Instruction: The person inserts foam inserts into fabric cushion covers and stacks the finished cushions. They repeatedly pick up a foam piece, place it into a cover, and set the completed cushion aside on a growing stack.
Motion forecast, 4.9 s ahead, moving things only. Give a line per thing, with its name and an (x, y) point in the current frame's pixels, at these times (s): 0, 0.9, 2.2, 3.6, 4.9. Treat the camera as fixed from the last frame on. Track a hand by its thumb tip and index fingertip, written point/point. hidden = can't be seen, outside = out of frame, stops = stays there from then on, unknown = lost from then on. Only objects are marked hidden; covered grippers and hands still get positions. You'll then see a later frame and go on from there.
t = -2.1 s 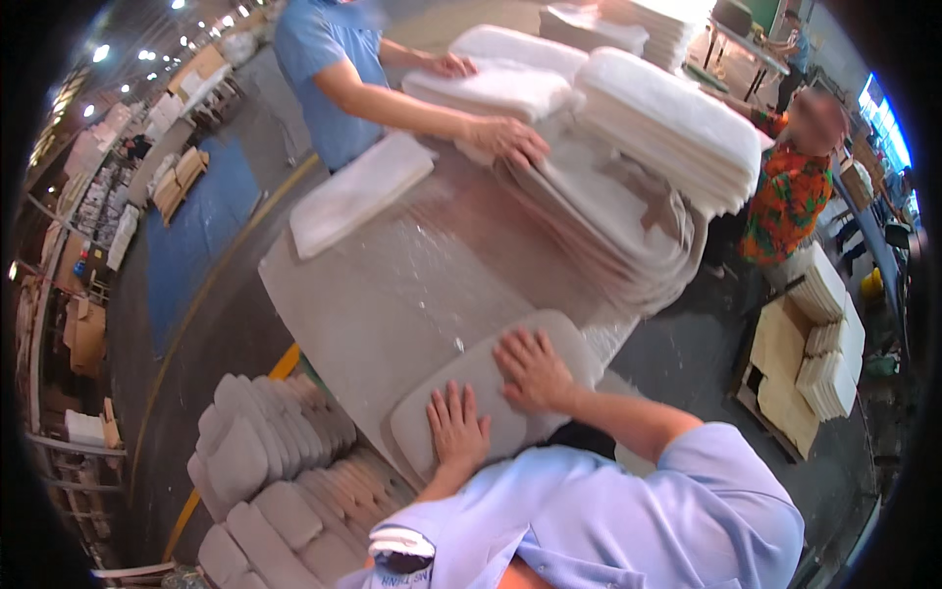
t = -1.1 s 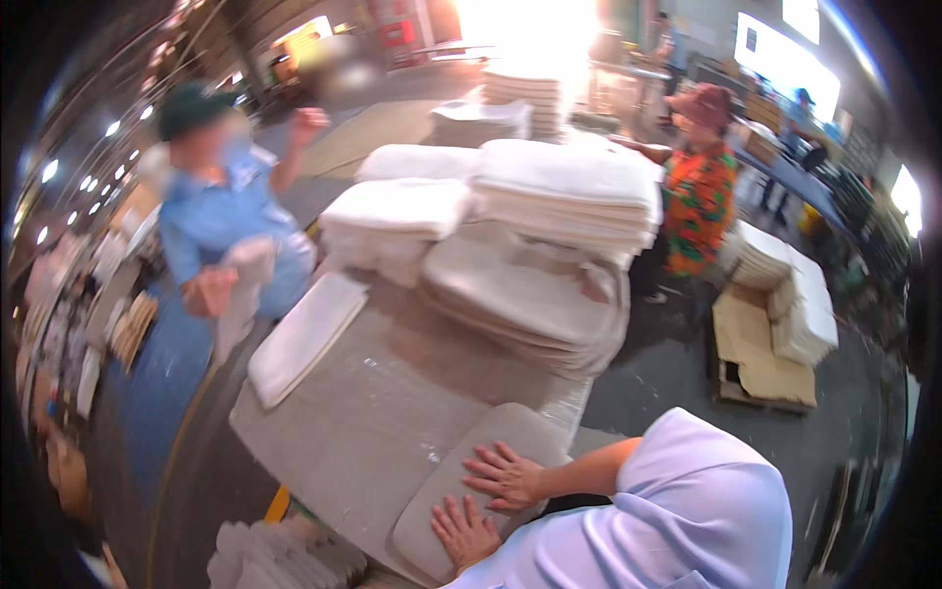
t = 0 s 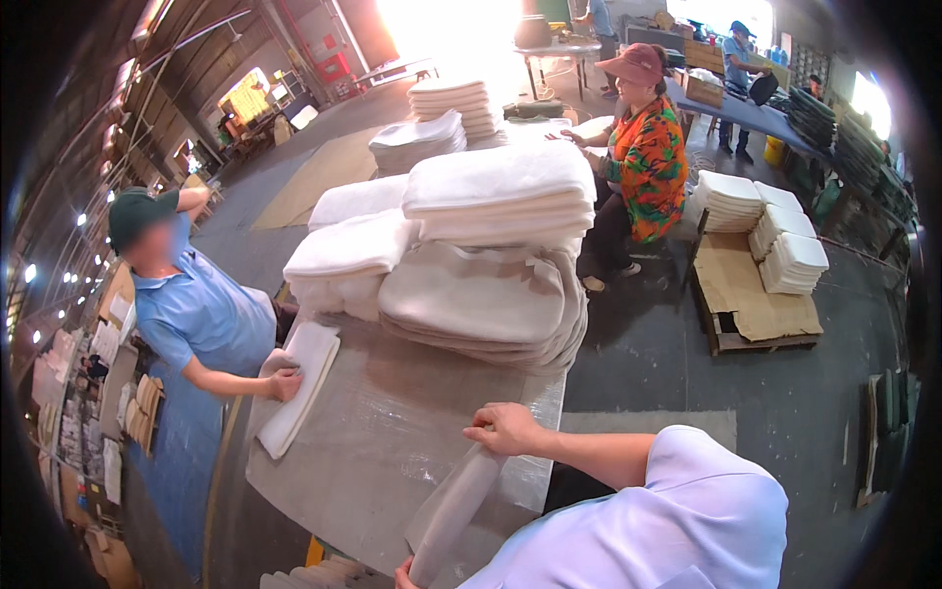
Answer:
grey fabric-covered cushion: (453, 511) (496, 514) (507, 503) (496, 497) (501, 508)
left hand: (418, 554)/(406, 547) (446, 560)/(435, 564) (456, 493)/(454, 503) (471, 510)/(457, 496) (459, 558)/(442, 540)
right hand: (465, 432)/(476, 425) (515, 445)/(522, 431) (485, 440)/(489, 437) (401, 290)/(402, 253) (507, 463)/(514, 431)

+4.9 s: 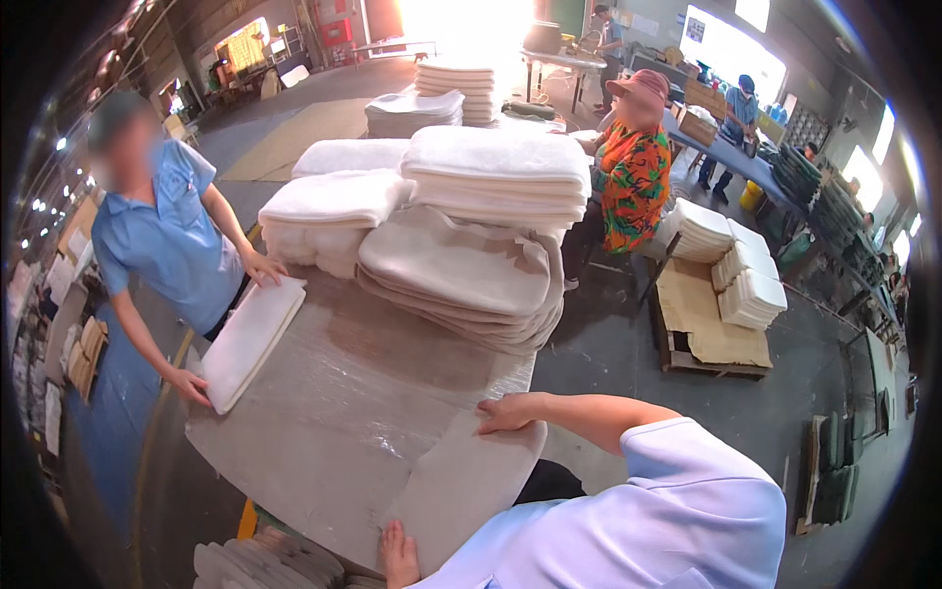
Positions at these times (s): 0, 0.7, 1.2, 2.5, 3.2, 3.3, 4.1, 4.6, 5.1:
grey fabric-covered cushion: (464, 483) (458, 480) (464, 478) (438, 477) (438, 473) (438, 474) (440, 481) stops
left hand: (416, 534)/(398, 513) (446, 514)/(432, 494) (420, 483)/(410, 470) (342, 531)/(363, 522) (345, 529)/(366, 519) (345, 528)/(366, 519) (352, 532)/(365, 517) (354, 533)/(368, 522) (358, 540)/(371, 523)
right hand: (475, 434)/(480, 405) (462, 488)/(448, 465) (438, 457)/(430, 440) (472, 372)/(467, 398) (478, 365)/(465, 397) (479, 364)/(465, 397) (501, 345)/(487, 386) (507, 340)/(492, 379) (510, 343)/(494, 378)

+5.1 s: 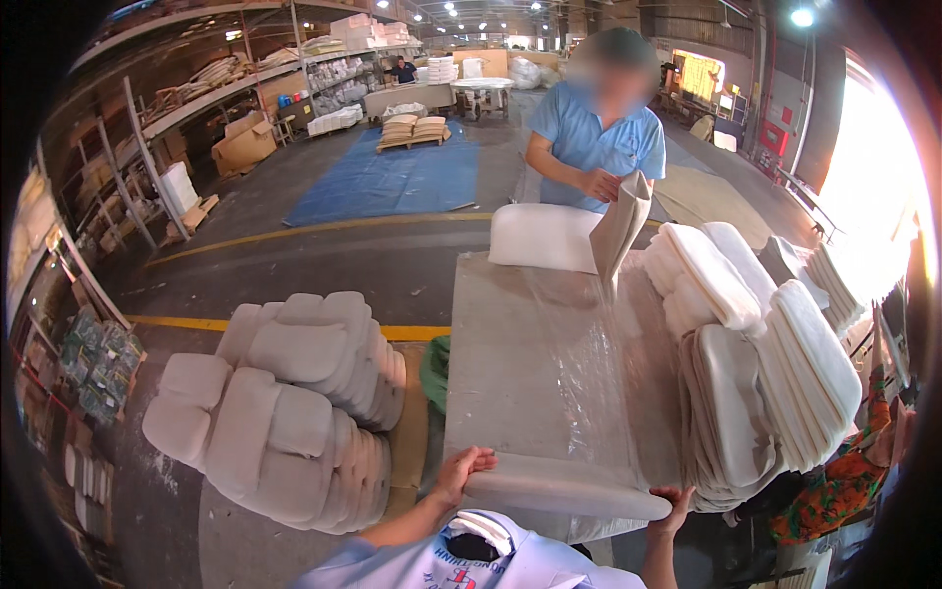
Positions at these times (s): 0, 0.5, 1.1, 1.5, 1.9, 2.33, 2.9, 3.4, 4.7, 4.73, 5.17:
grey fabric-covered cushion: (564, 493) (567, 491) (564, 494) (565, 490) (551, 471) stops
left hand: (476, 443)/(493, 449) (472, 437)/(490, 444) (472, 433)/(491, 441) (459, 432)/(479, 437) (474, 453)/(464, 444) (531, 486)/(530, 451) (537, 491)/(539, 457) (537, 488)/(541, 455) (506, 516)/(504, 501) (495, 502)/(492, 490) (471, 455)/(450, 452)
right hand: (698, 484)/(663, 489) (695, 483)/(665, 487) (686, 483)/(658, 488) (685, 478)/(660, 475) (637, 471)/(647, 462) (597, 463)/(619, 438) (595, 463)/(615, 437) (547, 488)/(558, 454) (617, 482)/(632, 465) (618, 482)/(630, 466) (626, 471)/(625, 460)

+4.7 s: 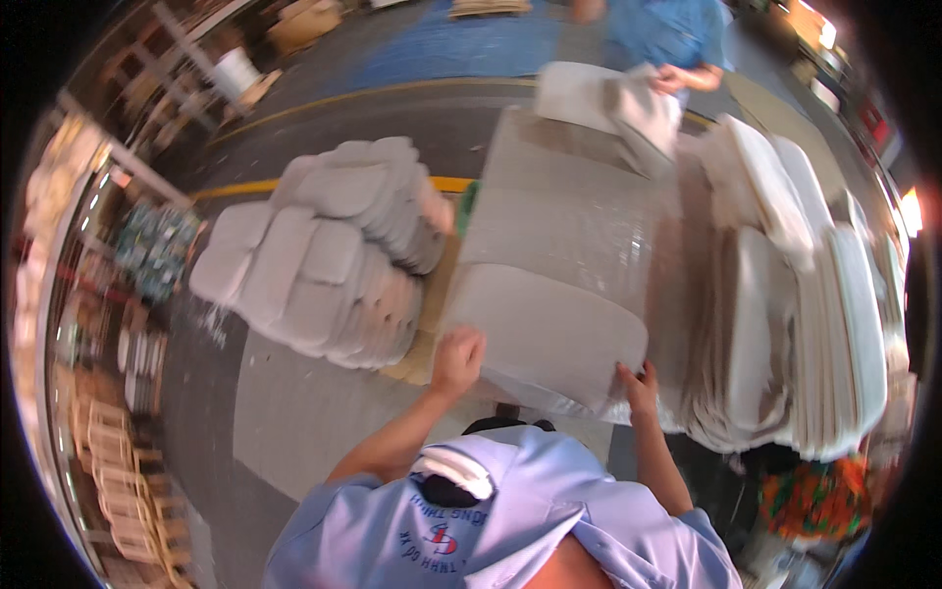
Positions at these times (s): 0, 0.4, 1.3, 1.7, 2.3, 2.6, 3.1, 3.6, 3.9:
grey fabric-covered cushion: (542, 333) (546, 328) (285, 276) (309, 269) (346, 220) (321, 236) (332, 283) (335, 285) (335, 292)
left hand: (480, 343)/(482, 330) (471, 291)/(454, 288) (184, 295)/(199, 280) (231, 263)/(238, 260) (256, 310)/(264, 320) (257, 304)/(264, 312) (255, 297)/(261, 300) (249, 304)/(258, 305) (273, 310)/(281, 312)
right hand: (615, 362)/(634, 352) (624, 352)/(629, 342) (380, 271)/(370, 260) (330, 268)/(351, 258) (331, 274)/(365, 264) (304, 291)/(326, 282) (319, 315)/(338, 315) (322, 327)/(342, 329) (335, 350)/(363, 349)

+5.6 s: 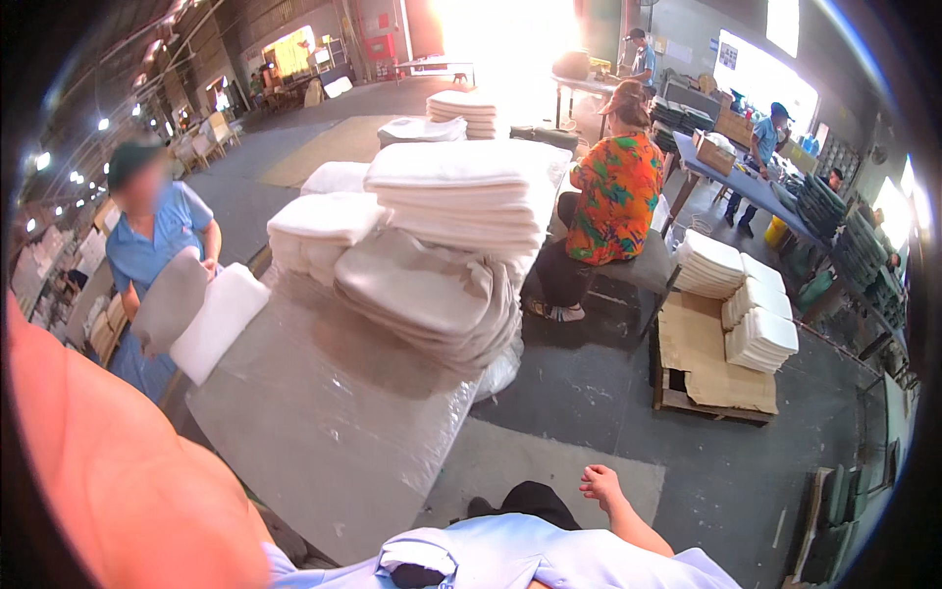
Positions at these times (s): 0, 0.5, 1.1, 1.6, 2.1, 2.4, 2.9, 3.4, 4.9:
white foam insert: (464, 165) (464, 165) (447, 170) (422, 153) (335, 413) (301, 444) (287, 442) (287, 442) (341, 454)
right hand: (583, 468)/(581, 469) (565, 246)/(557, 247) (538, 180)/(536, 179) (527, 180)/(526, 173) (426, 358)/(423, 356) (407, 392)/(402, 385) (437, 390)/(440, 385) (440, 387)/(442, 384) (359, 437)/(343, 416)

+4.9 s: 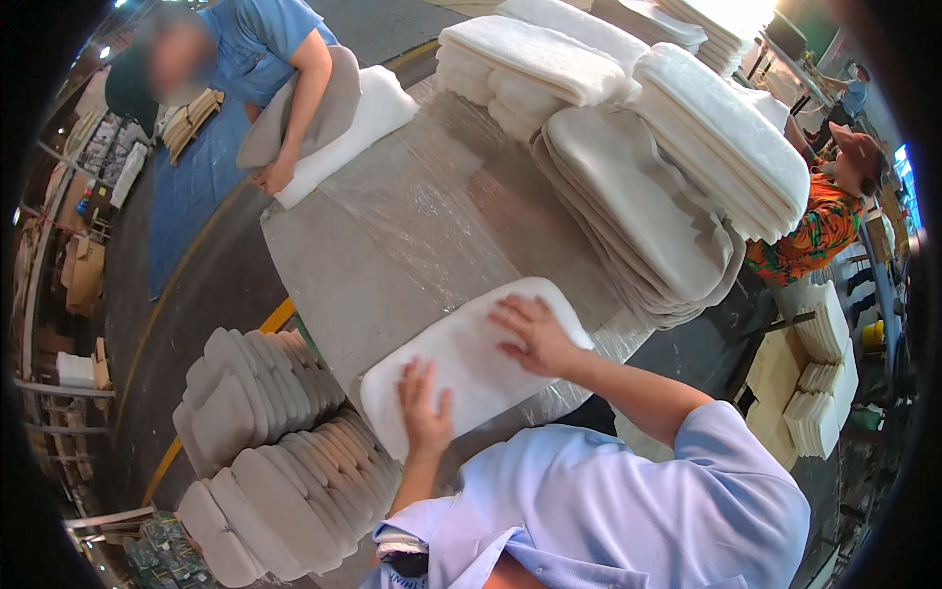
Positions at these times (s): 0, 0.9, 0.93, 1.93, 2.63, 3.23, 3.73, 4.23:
white foam insert: (474, 365) (497, 382) (498, 388) (517, 412) (538, 386) (525, 399) (532, 412) (520, 416)
left hand: (450, 390)/(431, 358) (363, 431)/(384, 419) (361, 434)/(384, 427) (511, 455)/(502, 416) (484, 441)/(486, 398) (497, 452)/(499, 407) (503, 461)/(498, 414) (503, 460)/(499, 415)
right hand: (501, 348)/(490, 314) (615, 293)/(592, 303) (612, 295)/(591, 305) (528, 453)/(516, 408) (540, 330)/(541, 322) (598, 325)/(603, 331) (585, 358)/(603, 357) (559, 367)/(574, 362)

